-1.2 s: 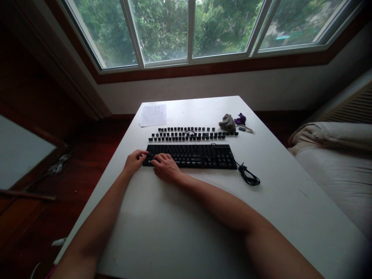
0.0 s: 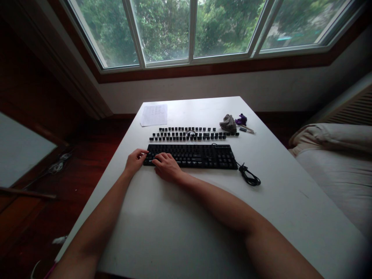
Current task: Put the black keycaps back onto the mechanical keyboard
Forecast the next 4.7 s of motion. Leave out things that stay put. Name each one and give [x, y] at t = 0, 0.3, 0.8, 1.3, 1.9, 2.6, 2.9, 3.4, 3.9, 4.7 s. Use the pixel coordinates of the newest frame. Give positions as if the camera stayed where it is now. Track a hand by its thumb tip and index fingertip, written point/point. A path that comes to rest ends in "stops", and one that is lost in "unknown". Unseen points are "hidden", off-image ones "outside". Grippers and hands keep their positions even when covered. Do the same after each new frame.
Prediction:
left hand: [146, 155]/[148, 152] [146, 155]/[148, 153] [145, 156]/[146, 154] [146, 154]/[146, 151] [146, 154]/[146, 151] [146, 153]/[147, 152] [147, 155]/[146, 152] [144, 152]/[145, 151] [145, 143]/[145, 140] [149, 140]/[150, 137]
right hand: [156, 168]/[153, 163] [156, 168]/[152, 163] [151, 167]/[148, 154] [151, 167]/[148, 154] [152, 166]/[149, 155] [152, 166]/[151, 155] [153, 167]/[153, 161] [163, 167]/[154, 161] [169, 164]/[160, 158] [172, 160]/[166, 155]

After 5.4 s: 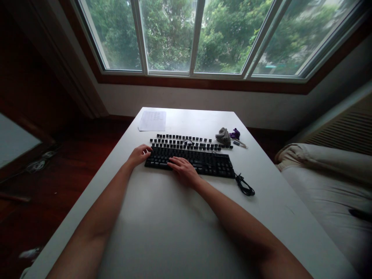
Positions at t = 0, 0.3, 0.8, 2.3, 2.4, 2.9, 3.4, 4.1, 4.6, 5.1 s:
black keycap: [153, 145] [153, 145] [153, 145] [153, 145] [153, 145] [154, 142] [154, 142] [159, 152] stops
left hand: [150, 153]/[152, 152] [151, 153]/[153, 152] [151, 153]/[154, 152] [154, 151]/[152, 146] [153, 150]/[152, 147] [157, 145]/[156, 143] [157, 142]/[156, 141] [161, 154]/[160, 153] [157, 156]/[161, 153] [157, 153]/[160, 152]

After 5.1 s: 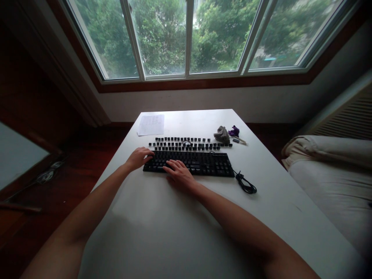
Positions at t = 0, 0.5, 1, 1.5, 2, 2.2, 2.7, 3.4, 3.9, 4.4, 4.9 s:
black keycap: [156, 148] [156, 148] [156, 148] [156, 148] [156, 148] [156, 148] [156, 148] [157, 147] [157, 146] [157, 153] [156, 156]
left hand: [152, 157]/[155, 155] [153, 157]/[155, 157] [153, 157]/[155, 157] [155, 155]/[155, 157] [155, 157]/[154, 154] [154, 157]/[153, 153] [156, 148]/[157, 147] [157, 149]/[157, 147] [158, 148]/[158, 147] [157, 156]/[158, 156] [156, 158]/[158, 158]

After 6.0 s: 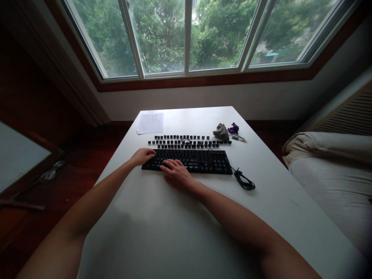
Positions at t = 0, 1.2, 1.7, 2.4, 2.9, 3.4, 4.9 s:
black keycap: [159, 146] [159, 146] [159, 146] [160, 145] [159, 143] [159, 152] [159, 155]
left hand: [154, 156]/[156, 156] [155, 155]/[154, 151] [155, 153]/[155, 149] [160, 147]/[160, 145] [160, 145]/[160, 144] [158, 154]/[160, 155] [159, 157]/[160, 156]

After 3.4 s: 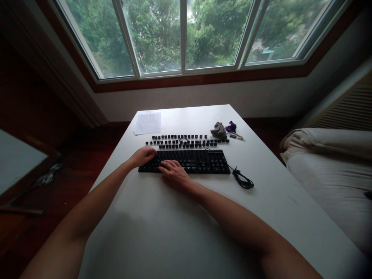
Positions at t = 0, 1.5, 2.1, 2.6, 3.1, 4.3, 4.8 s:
black keycap: [160, 146] [160, 146] [160, 146] [160, 146] [158, 146] [156, 154] [156, 155]
left hand: [154, 155]/[157, 156] [155, 158]/[156, 157] [155, 156]/[152, 151] [151, 157]/[150, 153] [151, 156]/[150, 149] [146, 155]/[148, 154] [146, 155]/[148, 156]
right hand: [163, 178]/[159, 169] [164, 178]/[159, 169] [164, 178]/[158, 169] [159, 169]/[157, 165] [156, 147]/[155, 144] [154, 157]/[153, 156] [153, 156]/[154, 156]

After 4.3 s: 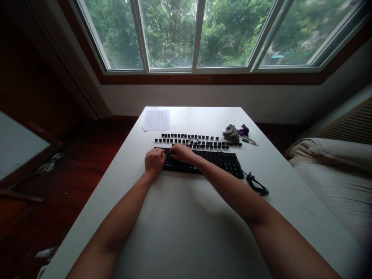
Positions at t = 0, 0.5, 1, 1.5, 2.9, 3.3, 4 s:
right hand: [171, 156]/[170, 155] [170, 155]/[171, 155] [170, 157]/[170, 155] [171, 156]/[171, 155] [170, 156]/[170, 155] [170, 157]/[170, 155] [165, 142]/[171, 147]

